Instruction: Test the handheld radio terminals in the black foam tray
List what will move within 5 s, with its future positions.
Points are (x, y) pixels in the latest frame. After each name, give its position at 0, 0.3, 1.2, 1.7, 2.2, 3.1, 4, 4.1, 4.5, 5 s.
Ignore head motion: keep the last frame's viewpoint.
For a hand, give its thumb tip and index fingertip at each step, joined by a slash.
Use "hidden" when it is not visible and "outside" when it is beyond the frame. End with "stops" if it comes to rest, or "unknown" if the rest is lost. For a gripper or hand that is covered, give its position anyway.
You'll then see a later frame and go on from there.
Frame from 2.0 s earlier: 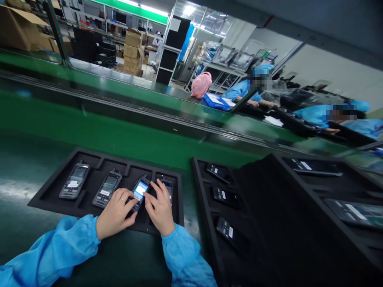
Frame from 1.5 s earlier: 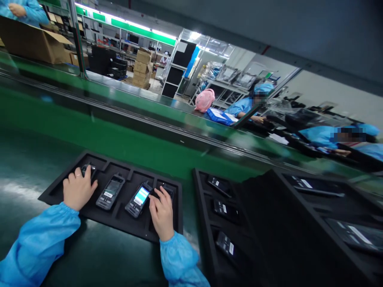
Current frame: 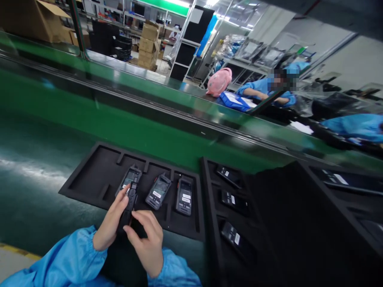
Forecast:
black handheld radio with white label: (128, 206) (129, 208) (130, 208) (129, 209) (130, 208) (128, 207) (97, 172) stops
black handheld radio with white label: (130, 179) (130, 179) (130, 179) (130, 179) (130, 179) (130, 179) (128, 178) (127, 184) (130, 212) (128, 208)
left hand: (127, 193)/(131, 186) (131, 196)/(133, 186) (126, 212)/(123, 182) (126, 218)/(121, 183) (129, 221)/(122, 184) (128, 215)/(122, 185) (134, 180)/(131, 163) (132, 183)/(130, 166) (137, 201)/(137, 188) (125, 200)/(123, 181)
right hand: (127, 222)/(129, 215) (135, 218)/(130, 216) (123, 233)/(135, 200) (123, 233)/(133, 200) (129, 228)/(134, 200) (124, 227)/(132, 200) (136, 214)/(132, 202) (133, 217)/(134, 205) (131, 223)/(126, 219) (122, 234)/(131, 199)

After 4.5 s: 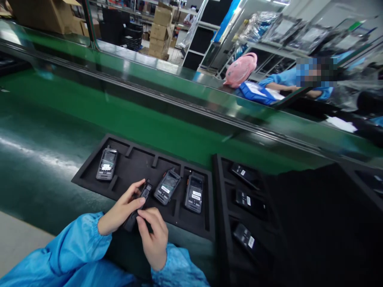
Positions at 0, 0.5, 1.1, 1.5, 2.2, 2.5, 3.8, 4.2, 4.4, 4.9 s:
black handheld radio with white label: (138, 205) (136, 199) (140, 199) (142, 199) (141, 198) (141, 198) (144, 198) (142, 198) (142, 198) (144, 202)
left hand: (145, 195)/(146, 181) (134, 193)/(132, 174) (138, 209)/(133, 173) (141, 210)/(137, 173) (138, 209)/(137, 171) (139, 206)/(138, 170) (142, 212)/(138, 175) (136, 209)/(134, 173) (138, 209)/(135, 173) (141, 217)/(142, 180)
right hand: (139, 216)/(135, 212) (131, 226)/(140, 192) (132, 220)/(143, 190) (136, 217)/(143, 189) (136, 221)/(144, 189) (135, 220)/(144, 188) (139, 221)/(147, 190) (136, 220)/(146, 191) (135, 220)/(145, 190) (129, 236)/(139, 192)

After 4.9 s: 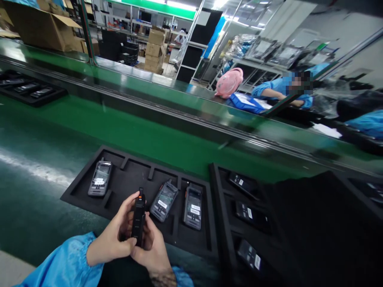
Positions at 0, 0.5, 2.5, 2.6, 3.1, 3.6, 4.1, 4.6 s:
left hand: (135, 239)/(136, 194) (135, 245)/(137, 195) (130, 230)/(135, 187) (131, 229)/(135, 187) (134, 235)/(136, 192) (136, 226)/(134, 187) (130, 233)/(132, 187) (131, 233)/(132, 188)
right hand: (121, 262)/(133, 208) (128, 256)/(131, 221) (129, 249)/(136, 205) (129, 247)/(136, 205) (130, 249)/(132, 214) (132, 245)/(134, 209) (127, 252)/(134, 204) (127, 251)/(135, 205)

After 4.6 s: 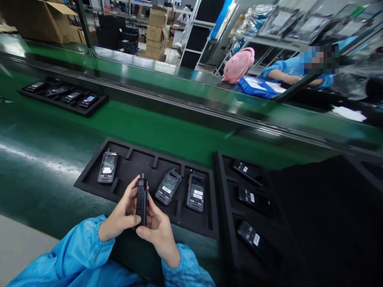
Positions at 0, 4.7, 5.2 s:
black handheld radio with white label: (141, 203) hidden (151, 202)
black foam tray loaded with radios: (63, 96) (41, 136) (36, 139)
left hand: (139, 214)/(138, 176) (62, 148)/(61, 146) (54, 149)/(50, 141)

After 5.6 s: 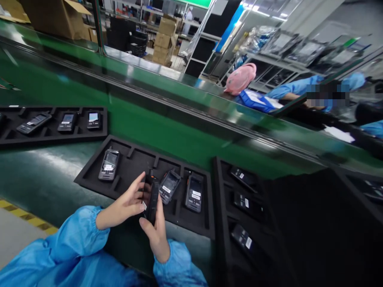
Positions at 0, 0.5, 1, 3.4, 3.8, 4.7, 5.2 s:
left hand: (142, 204)/(144, 174) (141, 206)/(142, 174) (143, 208)/(141, 174) (141, 209)/(141, 173) (142, 208)/(141, 173) (143, 214)/(144, 176) (142, 213)/(144, 177)

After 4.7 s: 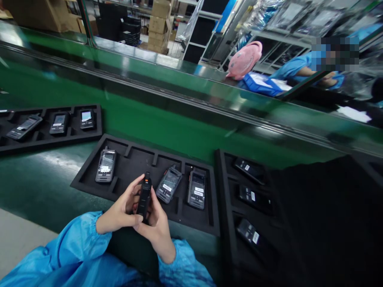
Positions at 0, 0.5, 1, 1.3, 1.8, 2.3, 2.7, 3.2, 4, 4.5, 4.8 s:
left hand: (142, 218)/(143, 175) (141, 216)/(143, 176) (142, 214)/(141, 174) (138, 208)/(141, 174) (141, 212)/(142, 175) (142, 213)/(143, 176) (141, 217)/(143, 177) (137, 200)/(140, 174) (135, 211)/(141, 176) (138, 207)/(141, 175) (134, 205)/(141, 176)

